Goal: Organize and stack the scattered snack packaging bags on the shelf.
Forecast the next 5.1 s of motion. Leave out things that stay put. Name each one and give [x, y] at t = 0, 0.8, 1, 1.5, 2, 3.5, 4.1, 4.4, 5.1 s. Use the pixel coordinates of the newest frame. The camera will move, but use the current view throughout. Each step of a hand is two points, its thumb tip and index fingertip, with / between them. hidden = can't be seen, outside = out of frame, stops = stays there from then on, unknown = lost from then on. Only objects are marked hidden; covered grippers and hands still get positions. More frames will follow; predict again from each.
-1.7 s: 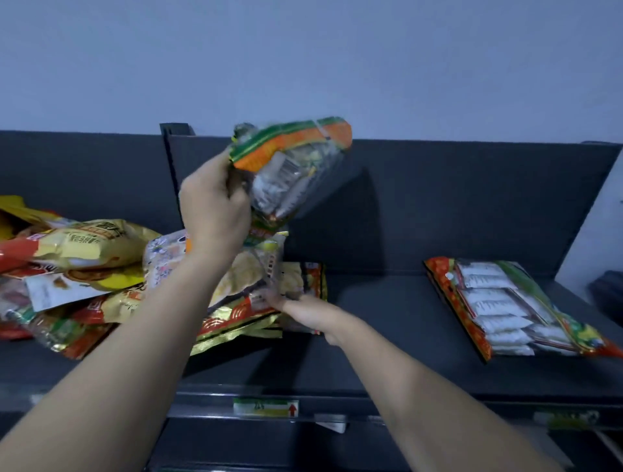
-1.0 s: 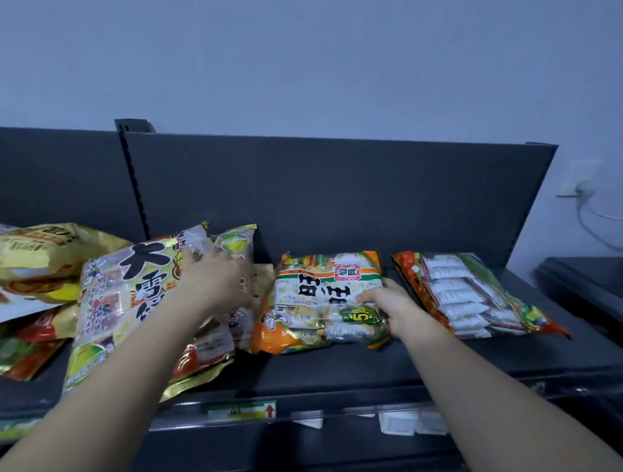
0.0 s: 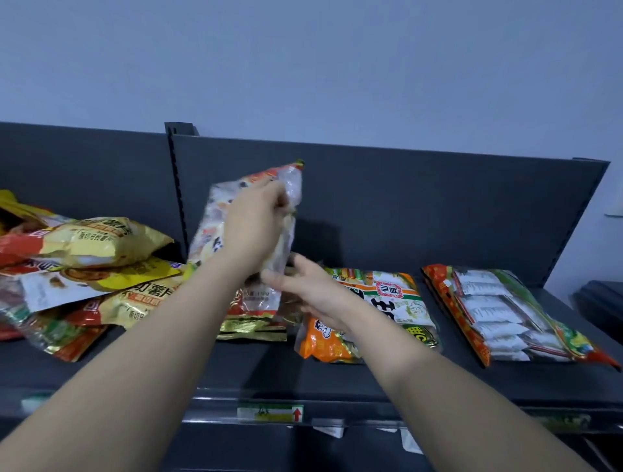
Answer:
large white snow cracker bag: [243, 229] [246, 252] [237, 256] [244, 260] stops
red snow cracker bag: [44, 321] [44, 321] [44, 321] [44, 321] [44, 321] outside outside outside outside
yellow and white walnut pouch: [92, 282] [92, 282] [92, 282] [93, 279] [19, 215] outside [5, 220] [2, 242] [32, 300]
yellow and red potato chip bag: [88, 243] [88, 243] [88, 243] [88, 243] [153, 223] hidden [165, 241] stops
left hand: [278, 207]/[280, 209] [241, 291]/[217, 249] [219, 294]/[200, 257] [69, 305]/[74, 266] outside outside outside outside outside
right hand: [253, 279]/[270, 266] [269, 257]/[272, 251] [233, 259]/[241, 254] [113, 295]/[132, 270] [90, 232]/[124, 225] [40, 161]/[32, 179] outside outside outside/[85, 202]

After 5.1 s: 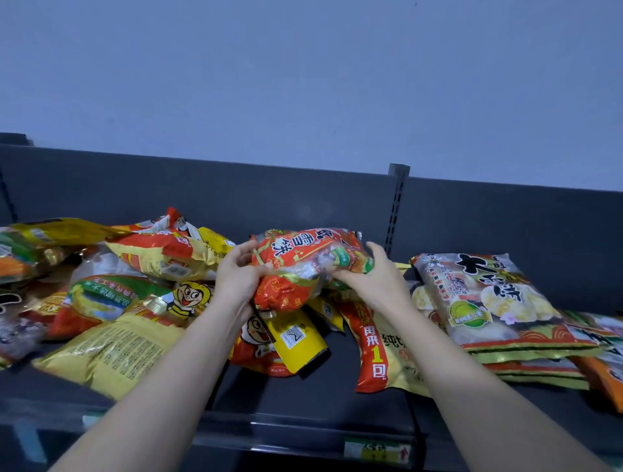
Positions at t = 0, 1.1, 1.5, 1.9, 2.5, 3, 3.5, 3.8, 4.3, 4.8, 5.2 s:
red snow cracker bag: [307, 263] outside outside outside outside outside outside outside outside outside outside
left hand: [276, 268]/[263, 243] [551, 285]/[527, 242] outside outside outside outside outside outside outside outside outside
right hand: [324, 266]/[363, 241] [620, 305]/outside outside outside outside outside outside outside outside outside outside

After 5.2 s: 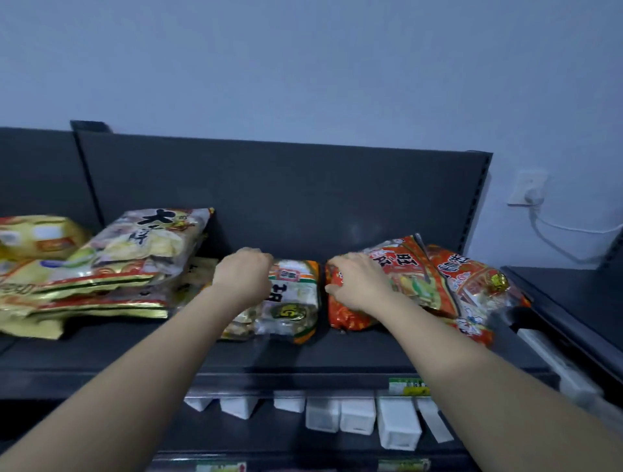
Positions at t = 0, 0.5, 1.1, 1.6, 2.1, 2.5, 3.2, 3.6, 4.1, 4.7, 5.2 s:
red snow cracker bag: [389, 282] [310, 288] hidden hidden hidden hidden hidden hidden hidden hidden hidden
left hand: [262, 275]/[265, 264] outside/[7, 257] outside outside outside outside outside outside outside outside outside
right hand: [326, 284]/[331, 263] [125, 266]/[122, 247] outside outside outside outside outside outside outside outside outside

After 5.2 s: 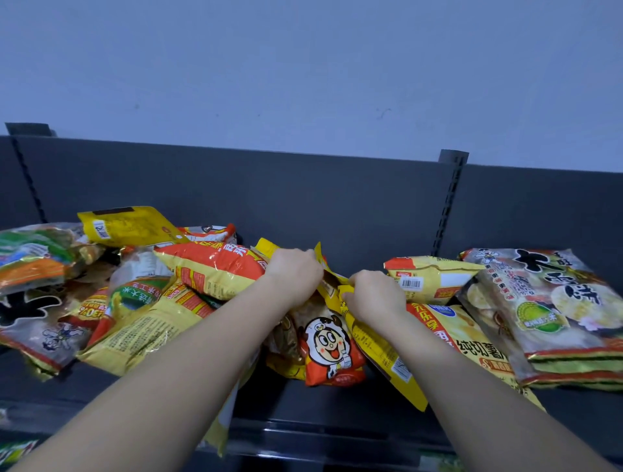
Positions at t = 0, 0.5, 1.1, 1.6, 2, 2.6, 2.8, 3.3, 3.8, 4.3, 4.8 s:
yellow and white walnut pouch: [380, 341] [375, 287] [280, 184] outside outside [70, 196] [59, 204] [56, 224] [57, 215] stops
yellow herbal walnut pouch: [273, 251] [326, 236] [221, 158] outside outside outside outside outside outside outside outside
left hand: [304, 269]/[308, 268] [298, 229]/[302, 229] [176, 149]/[181, 173] outside outside [4, 193]/[8, 186] outside outside outside outside outside
right hand: [348, 289]/[351, 282] [366, 236]/[371, 245] [279, 139]/[296, 165] outside/[21, 99] outside [63, 155]/[89, 174] [61, 177]/[66, 173] [47, 193]/[74, 158] outside outside outside

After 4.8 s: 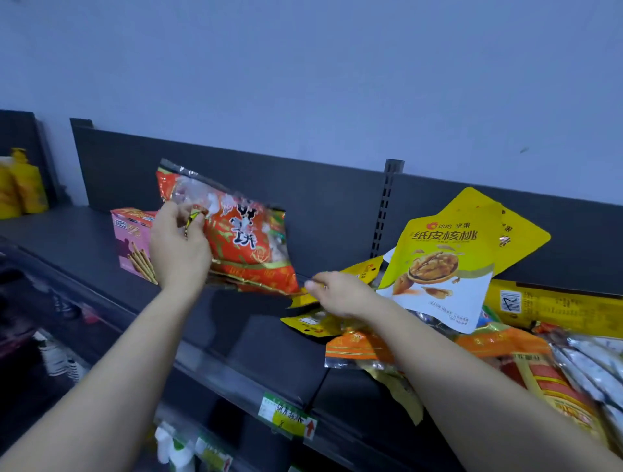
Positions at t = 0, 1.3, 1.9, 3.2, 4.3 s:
red snow cracker bag: [229, 234] outside outside hidden hidden
yellow herbal walnut pouch: [336, 287] [273, 343] stops
left hand: [195, 215]/[191, 225] [502, 260]/[511, 282] outside unknown
right hand: [304, 281]/[314, 286] outside unknown

